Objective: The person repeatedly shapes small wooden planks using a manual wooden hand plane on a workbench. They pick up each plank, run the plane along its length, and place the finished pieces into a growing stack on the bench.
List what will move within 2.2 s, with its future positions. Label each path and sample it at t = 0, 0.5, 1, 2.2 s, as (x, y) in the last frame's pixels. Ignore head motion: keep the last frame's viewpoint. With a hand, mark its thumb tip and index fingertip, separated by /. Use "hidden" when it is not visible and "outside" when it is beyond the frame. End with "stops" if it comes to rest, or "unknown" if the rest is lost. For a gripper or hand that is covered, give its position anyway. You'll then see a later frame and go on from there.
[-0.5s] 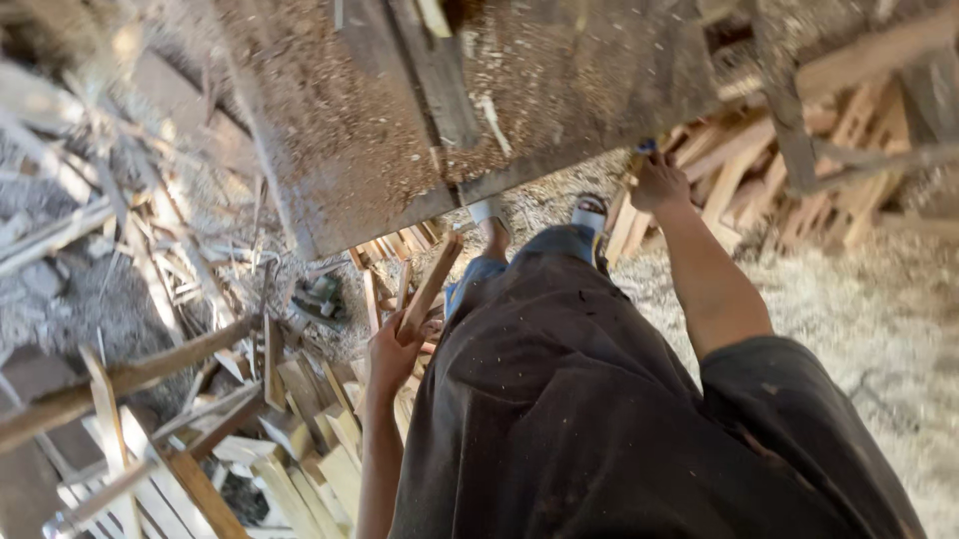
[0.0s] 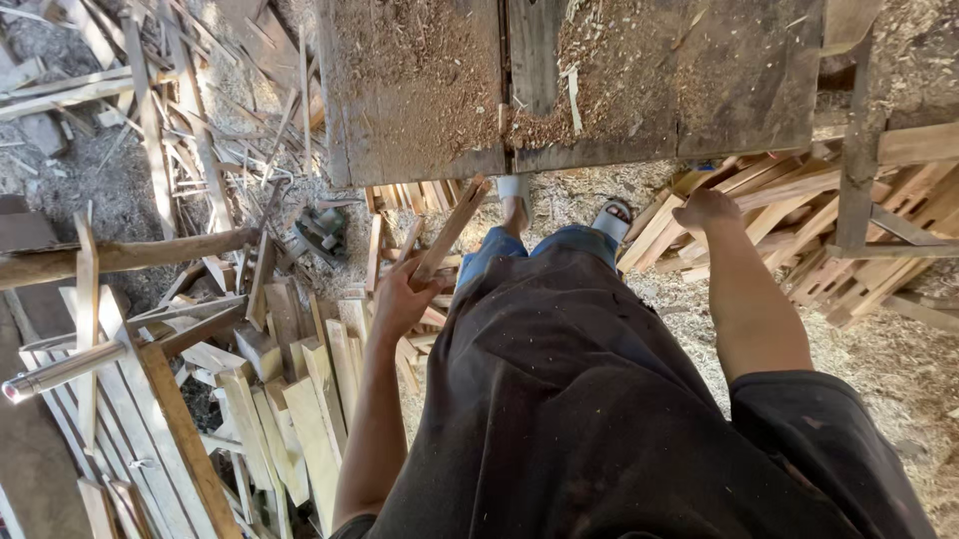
small wooden plank: (445, 240) (470, 185) (404, 74) outside
left hand: (444, 285)/(422, 262) (480, 198)/(473, 167) (395, 104)/(396, 78) outside
right hand: (665, 211)/(691, 201) (610, 250)/(621, 262) (586, 267)/(592, 269) (541, 248)/(554, 258)

